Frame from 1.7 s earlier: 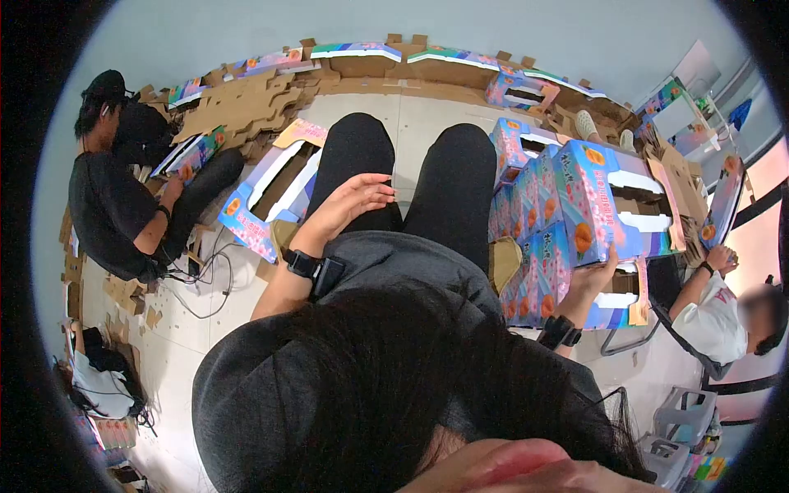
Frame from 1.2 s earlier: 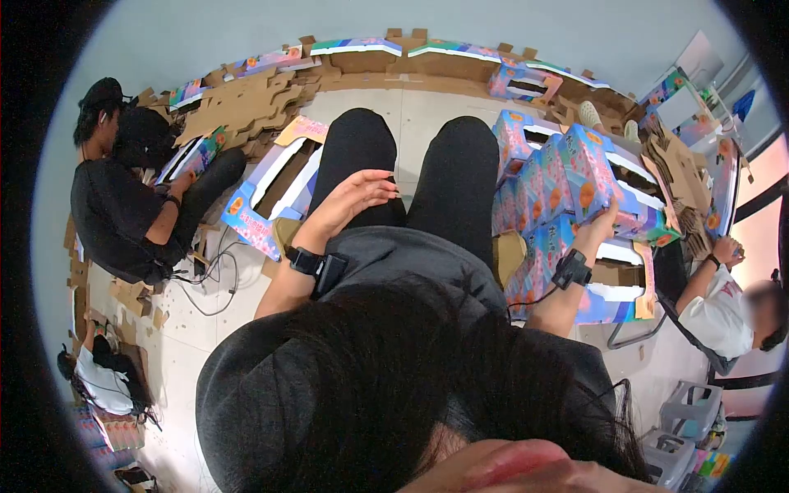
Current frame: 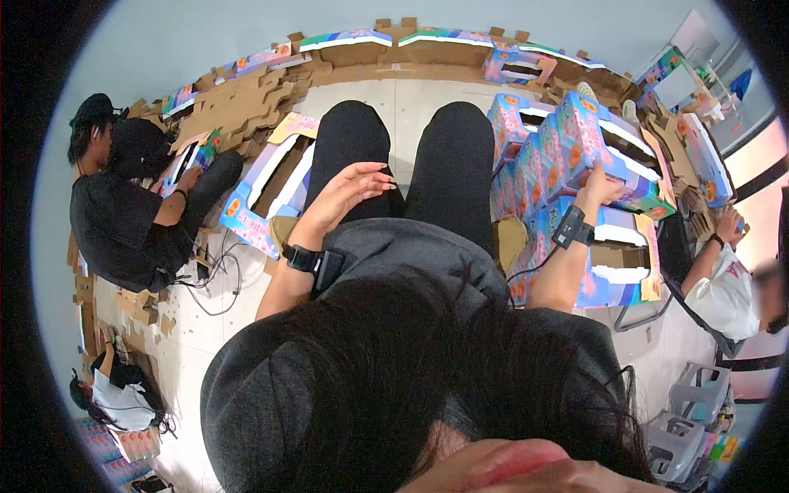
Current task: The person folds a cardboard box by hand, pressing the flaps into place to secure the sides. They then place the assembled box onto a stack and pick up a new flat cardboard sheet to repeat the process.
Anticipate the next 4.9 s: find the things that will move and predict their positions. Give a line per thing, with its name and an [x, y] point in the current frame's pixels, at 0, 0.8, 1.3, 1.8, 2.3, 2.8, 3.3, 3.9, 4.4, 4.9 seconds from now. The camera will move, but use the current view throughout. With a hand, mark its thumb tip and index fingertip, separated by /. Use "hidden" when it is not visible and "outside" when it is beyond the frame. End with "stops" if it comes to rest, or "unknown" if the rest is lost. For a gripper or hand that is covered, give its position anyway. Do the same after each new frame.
blue peach-print cardboard box: [191, 160] [191, 160] [191, 160] [191, 160] [191, 160] [191, 160] [245, 166] [250, 150] [224, 53] [360, 58]
left hand: [368, 179]/[381, 166] [367, 179]/[381, 166] [361, 171]/[378, 159] [363, 164]/[387, 164] [370, 160]/[395, 157] [319, 133]/[328, 121] [272, 188]/[246, 167] [253, 168]/[248, 180] [245, 97]/[212, 96] [369, 153]/[312, 113]
right hand: [597, 160]/[614, 178] [573, 159]/[592, 133] [566, 146]/[580, 116] [526, 129]/[536, 111] [535, 136]/[540, 127] [485, 140]/[487, 132] [505, 121]/[505, 112] [429, 232]/[457, 247] [388, 211]/[380, 130] [404, 167]/[453, 100]

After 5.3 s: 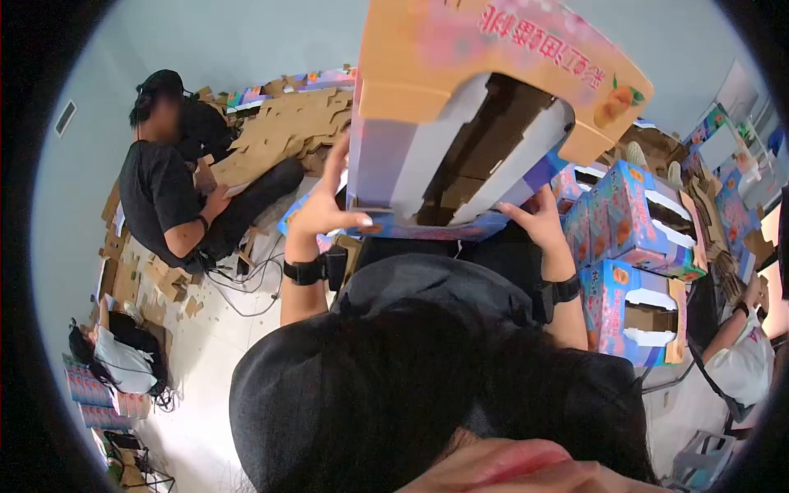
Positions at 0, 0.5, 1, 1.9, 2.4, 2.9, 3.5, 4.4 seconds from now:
blue peach-print cardboard box: [481, 136] [489, 122] [487, 126] [697, 303] [650, 313] [652, 308] stops
left hand: [370, 218]/[350, 136] [403, 176]/[370, 125] [373, 172]/[361, 125] [303, 193]/[331, 174] [322, 190]/[335, 177] [343, 200]/[353, 188] [366, 209]/[372, 196] [374, 213]/[381, 203]
right hand: [498, 209]/[516, 166] [447, 230]/[457, 204] [449, 240]/[470, 206] [672, 311]/[677, 328] [644, 305]/[648, 327] [628, 310]/[649, 315] [619, 325]/[646, 316] [585, 281]/[591, 264]

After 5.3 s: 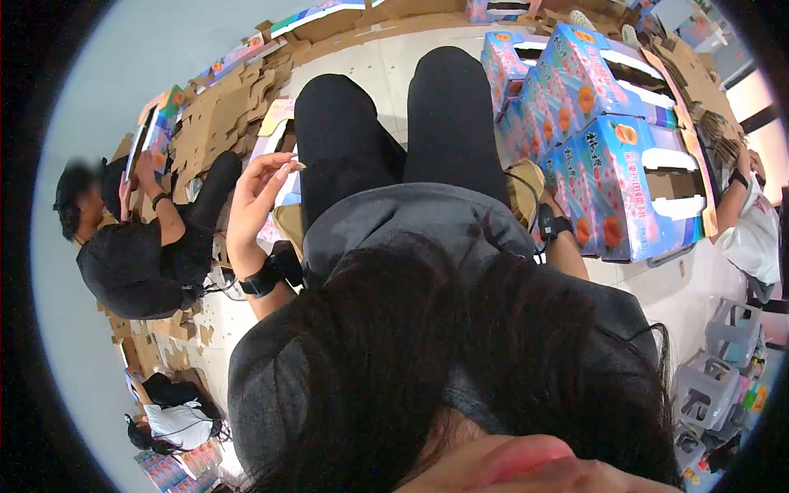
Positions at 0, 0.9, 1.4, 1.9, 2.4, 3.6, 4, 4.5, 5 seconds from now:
blue peach-print cardboard box: [274, 154] [274, 154] [274, 154] [269, 172] [254, 151] [331, 14] [335, 41] [343, 42] [336, 50]
left hand: [282, 169]/[291, 157] [293, 174]/[299, 160] [264, 198]/[266, 199] [278, 194]/[271, 192] [245, 169]/[248, 182] [336, 123]/[289, 97] [276, 149]/[215, 120] [289, 147]/[255, 116] [287, 166]/[261, 130]
right hand: [530, 191]/[526, 186] [532, 191]/[528, 187] [528, 149]/[516, 158] [530, 158]/[520, 161] [537, 163]/[533, 168] [377, 111]/[424, 39] [418, 126]/[422, 49] [394, 164]/[348, 89] [366, 178]/[371, 149]

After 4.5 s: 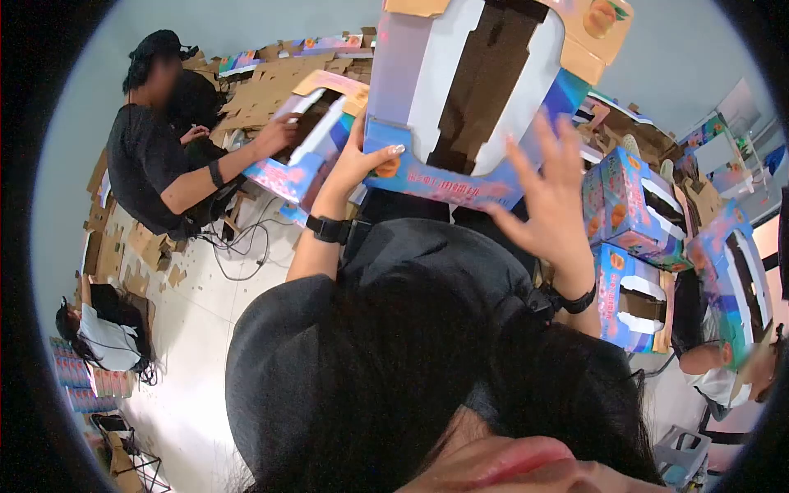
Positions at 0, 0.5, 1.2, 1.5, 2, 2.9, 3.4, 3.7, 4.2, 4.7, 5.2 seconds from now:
blue peach-print cardboard box: [481, 92] [478, 96] [474, 97] [477, 97] [563, 128] [645, 299] [645, 289] [651, 286] stops
blue peach-print cardboard box: [308, 136] [308, 136] [308, 136] [308, 136] [308, 136] [308, 136] [308, 136] [308, 136] [308, 136] [335, 151] [338, 142]
left hand: [400, 147]/[377, 105] [389, 162]/[373, 120] [379, 162]/[371, 130] [378, 157]/[372, 133] [329, 138]/[362, 120] [366, 149]/[366, 160] [377, 154]/[372, 161] [377, 162]/[364, 169] [346, 179]/[345, 184] [328, 201]/[322, 156] [345, 184]/[318, 150]
right hand: [499, 203]/[510, 136] [455, 205]/[470, 185] [432, 186]/[463, 180] [433, 183]/[465, 182] [545, 187]/[573, 205] [647, 289]/[646, 305] [645, 277]/[641, 297] [658, 280]/[665, 286] [490, 261]/[510, 284] [486, 268]/[508, 284] [488, 268]/[505, 285]

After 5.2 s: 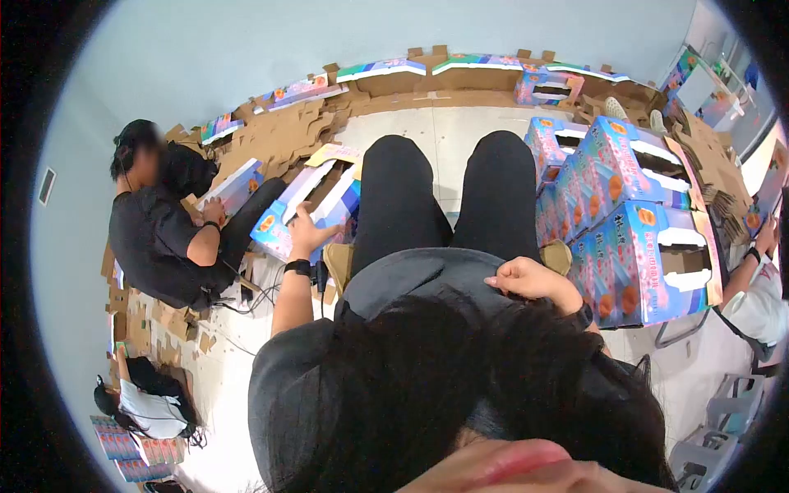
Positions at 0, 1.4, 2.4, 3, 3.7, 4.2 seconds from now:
blue peach-print cardboard box: [311, 200] [454, 138] [449, 139] [546, 100] [647, 136] [652, 139]
left hand: [338, 229]/[305, 202] [439, 192]/[411, 128] [374, 204]/[376, 198] [310, 200]/[350, 202] [319, 188]/[358, 202] [316, 197]/[354, 208]
right hand: [488, 282]/[510, 293] [494, 276]/[507, 277] [496, 173]/[494, 123] [571, 156]/[544, 90] [684, 185]/[672, 134] [636, 129]/[642, 116]

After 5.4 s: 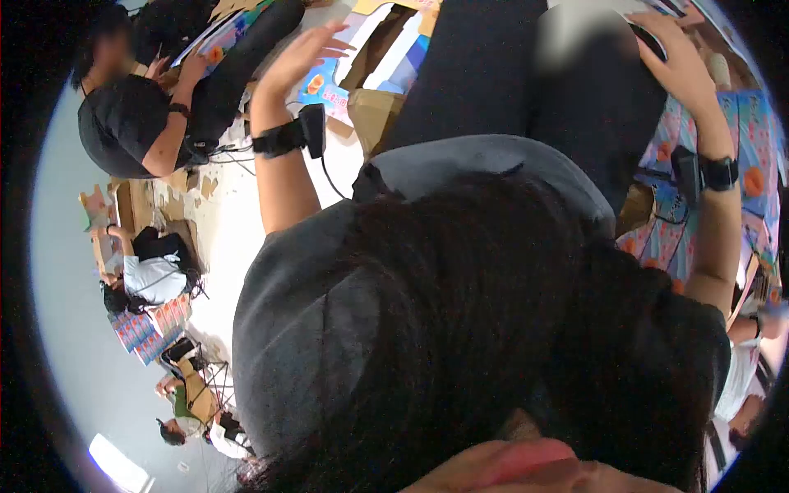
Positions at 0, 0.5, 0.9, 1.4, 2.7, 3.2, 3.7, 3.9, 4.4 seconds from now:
blue peach-print cardboard box: [370, 55] [373, 33] [352, 29] hidden hidden [746, 320] [729, 297] [730, 292] [731, 284]
left hand: [330, 23]/[344, 31] [394, 92]/[369, 72] [365, 45]/[336, 38] outside [685, 267]/[739, 296] [382, 43]/[350, 3] [395, 54]/[376, 37] [400, 55]/[396, 51] [416, 58]/[408, 71]
right hand: [638, 38]/[634, 12] [613, 42]/[609, 19] [628, 58]/[626, 36] [711, 164]/[739, 156] [737, 326]/[755, 320] [706, 401]/[719, 367] [707, 371]/[710, 341] [712, 370]/[705, 334] [706, 355]/[686, 347]

